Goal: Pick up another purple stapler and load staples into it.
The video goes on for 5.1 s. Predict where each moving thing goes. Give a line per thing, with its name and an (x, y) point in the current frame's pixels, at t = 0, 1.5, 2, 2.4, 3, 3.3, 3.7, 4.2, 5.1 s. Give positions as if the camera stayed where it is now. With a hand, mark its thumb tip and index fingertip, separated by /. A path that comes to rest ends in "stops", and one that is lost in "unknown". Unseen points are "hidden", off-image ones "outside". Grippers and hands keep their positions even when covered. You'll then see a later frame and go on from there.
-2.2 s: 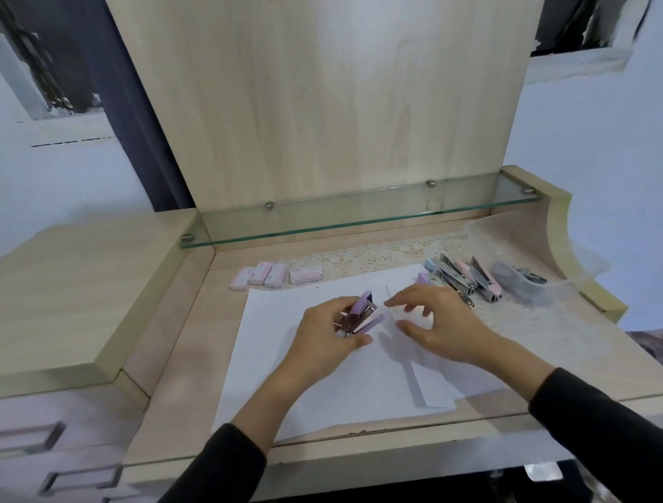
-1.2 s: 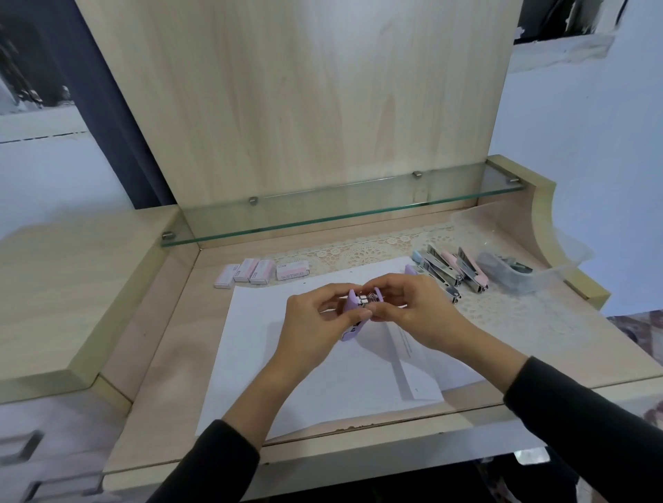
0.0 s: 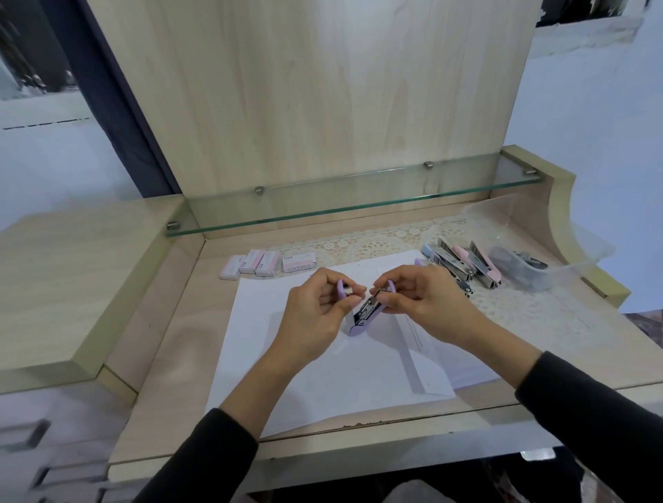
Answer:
purple stapler: (358, 314) (346, 328) (349, 326) (342, 328) (343, 327) (338, 328) (339, 328) (334, 330) (329, 332)
long strip of staples: hidden hidden hidden hidden hidden (366, 324) (366, 324) (352, 327) (346, 324)
left hand: (353, 297)/(354, 289) (355, 328)/(380, 320) (353, 329)/(368, 322) (353, 327)/(356, 314) (342, 315)/(348, 296) (342, 331)/(332, 321) (338, 330)/(335, 321) stops
right hand: (379, 298)/(375, 291) (378, 329)/(375, 317) (377, 327)/(375, 317) (378, 326)/(376, 318) (379, 328)/(377, 318) (381, 328)/(376, 317) (394, 333)/(386, 324) (364, 336)/(350, 330) (346, 323)/(351, 324)

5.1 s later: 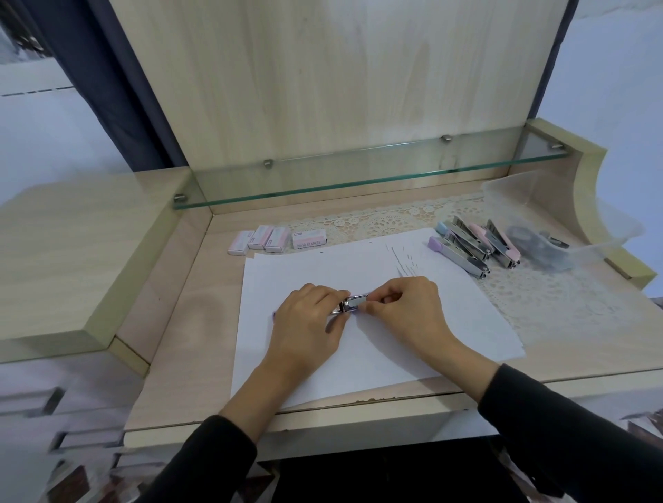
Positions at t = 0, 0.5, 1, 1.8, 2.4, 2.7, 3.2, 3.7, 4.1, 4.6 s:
purple stapler: (341, 309) (340, 309) (347, 300) (345, 299) (346, 299) (354, 301) (346, 306) stops
long strip of staples: (358, 301) (360, 300) (408, 259) (567, 199) hidden hidden hidden hidden hidden hidden
small pink staple box: (309, 239) (309, 239) (309, 239) (309, 239) (309, 239) (309, 239) (308, 239) (314, 236) (333, 261) (329, 270)
left hand: (347, 305)/(345, 294) (348, 305)/(345, 296) (347, 307)/(338, 305) (348, 306)/(338, 304) (348, 307)/(339, 303) (357, 308)/(345, 305) (300, 233)/(302, 227) (316, 237)/(313, 218) (339, 265)/(337, 237) (331, 271)/(330, 246)
right hand: (359, 300)/(364, 301) (368, 297)/(368, 302) (417, 259)/(421, 259) (581, 202)/(550, 202) (502, 197)/(495, 196) (402, 283)/(397, 269) (391, 303)/(380, 293) (386, 299)/(387, 291) (363, 266)/(359, 247) (348, 274)/(344, 254)

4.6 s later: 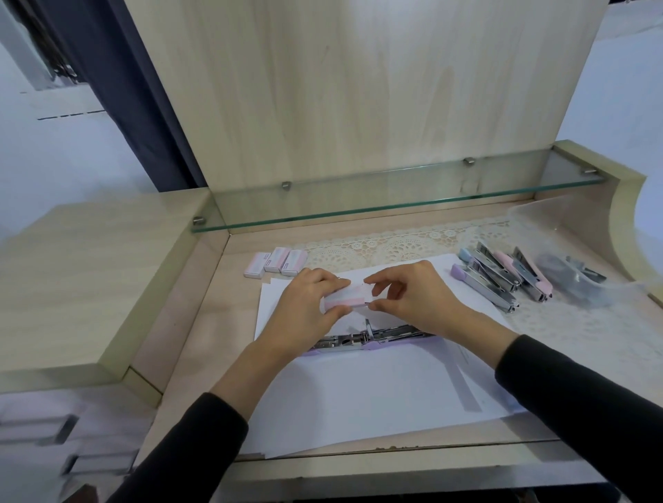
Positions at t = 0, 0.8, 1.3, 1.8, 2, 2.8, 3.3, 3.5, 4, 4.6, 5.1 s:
small pink staple box: (346, 298) (340, 304) (340, 303) (340, 303) (340, 303) (340, 303) (340, 303) (341, 303) (325, 260) (325, 266) (325, 266)
short strip of staples: hidden hidden hidden (375, 292) (381, 282) hidden hidden hidden (383, 277) (410, 283) (415, 302)
left hand: (349, 300)/(348, 273) (342, 309)/(341, 286) (341, 311)/(339, 288) (339, 310)/(337, 287) (341, 308)/(337, 285) (343, 308)/(340, 283) (346, 306)/(343, 281) (349, 304)/(345, 280) (327, 264)/(325, 247) (349, 292)/(361, 288) (369, 332)/(368, 318)
right hand: (367, 304)/(362, 282) (371, 292)/(376, 297) (377, 295)/(382, 299) (374, 295)/(376, 297) (386, 284)/(390, 281) (369, 298)/(365, 288) (359, 298)/(355, 289) (358, 298)/(354, 290) (391, 273)/(375, 265) (418, 291)/(408, 280) (423, 308)/(412, 299)

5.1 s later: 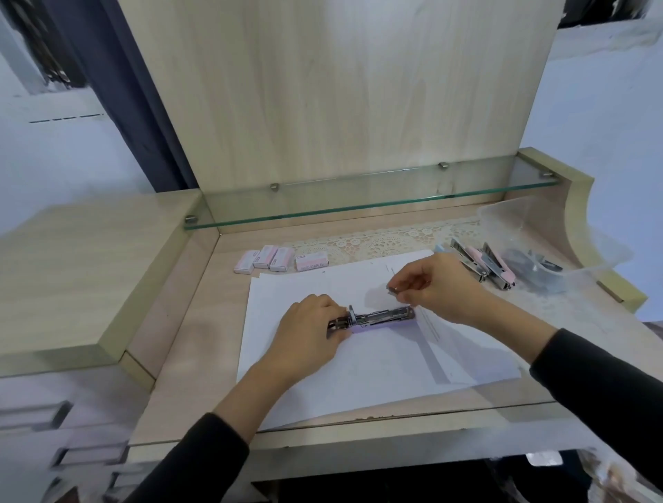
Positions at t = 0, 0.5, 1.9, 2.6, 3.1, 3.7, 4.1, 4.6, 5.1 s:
short strip of staples: (393, 290) (374, 314) (364, 321) (371, 321) (393, 321) hidden hidden hidden hidden
left hand: (351, 318)/(350, 307) (346, 330)/(344, 323) (345, 329)/(344, 319) (345, 329)/(344, 318) (344, 328)/(345, 317) (343, 326)/(341, 317) (348, 330)/(344, 306) (335, 328)/(360, 323) (340, 329)/(357, 309)
right hand: (400, 296)/(390, 287) (381, 310)/(373, 310) (374, 321)/(366, 323) (380, 321)/(373, 323) (407, 324)/(404, 325) (397, 327)/(389, 313) (385, 326)/(381, 313) stops

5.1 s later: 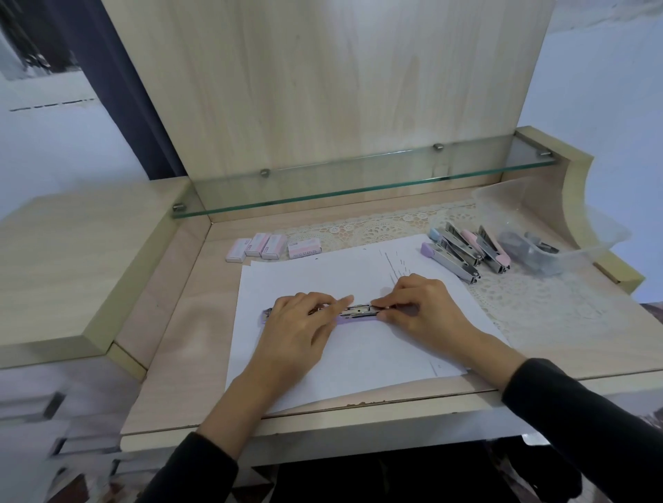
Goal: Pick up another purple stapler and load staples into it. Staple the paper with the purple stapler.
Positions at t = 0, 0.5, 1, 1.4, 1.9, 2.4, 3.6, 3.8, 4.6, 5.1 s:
purple stapler: (340, 313) (327, 316) (333, 302) (332, 294) (332, 292) (334, 295) (403, 283) (419, 283) (459, 311) (450, 315)
left hand: (332, 316)/(349, 295) (279, 327)/(279, 296) (320, 288)/(307, 251) (357, 300)/(323, 255) (347, 294)/(337, 279) (346, 307)/(340, 272) (382, 287)/(382, 254) (388, 280)/(388, 251) (397, 260)/(391, 241) (411, 251)/(398, 226)
right hand: (377, 311)/(370, 301) (375, 318)/(372, 295) (359, 305)/(356, 285) (378, 288)/(356, 277) (377, 287)/(357, 279) (357, 300)/(344, 276) (389, 287)/(381, 264) (400, 288)/(389, 258) (439, 307)/(427, 301) (427, 312)/(420, 306)

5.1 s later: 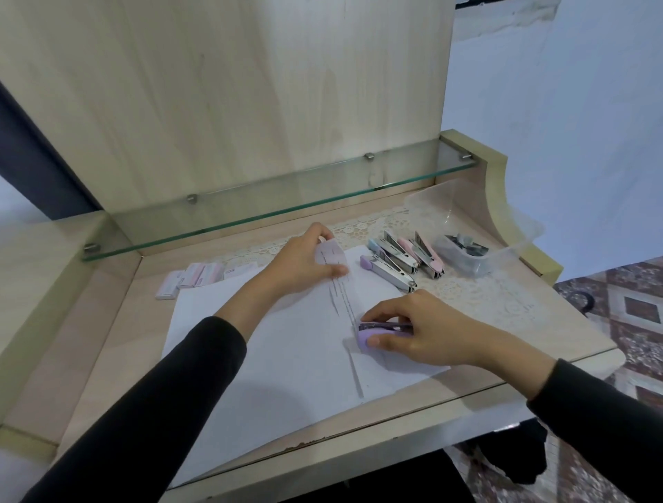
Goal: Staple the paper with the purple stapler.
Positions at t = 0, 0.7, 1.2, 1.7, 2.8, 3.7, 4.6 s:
purple stapler: (385, 333) (393, 288) (370, 288) (363, 287) (355, 300) (362, 299) (373, 295)
white paper sheet with folded edge: (282, 363) (284, 358) (288, 353) (284, 353) (273, 353) stops
left hand: (347, 267)/(333, 242) (343, 276)/(331, 254) (344, 266)/(332, 254) (339, 271)/(329, 259) (331, 279)/(322, 264) (335, 281)/(324, 265) (323, 280)/(312, 263)
right hand: (361, 334)/(357, 327) (371, 291)/(366, 276) (342, 291)/(354, 284) (334, 289)/(368, 294) (328, 305)/(374, 298) (332, 301)/(371, 299) (350, 297)/(388, 303)

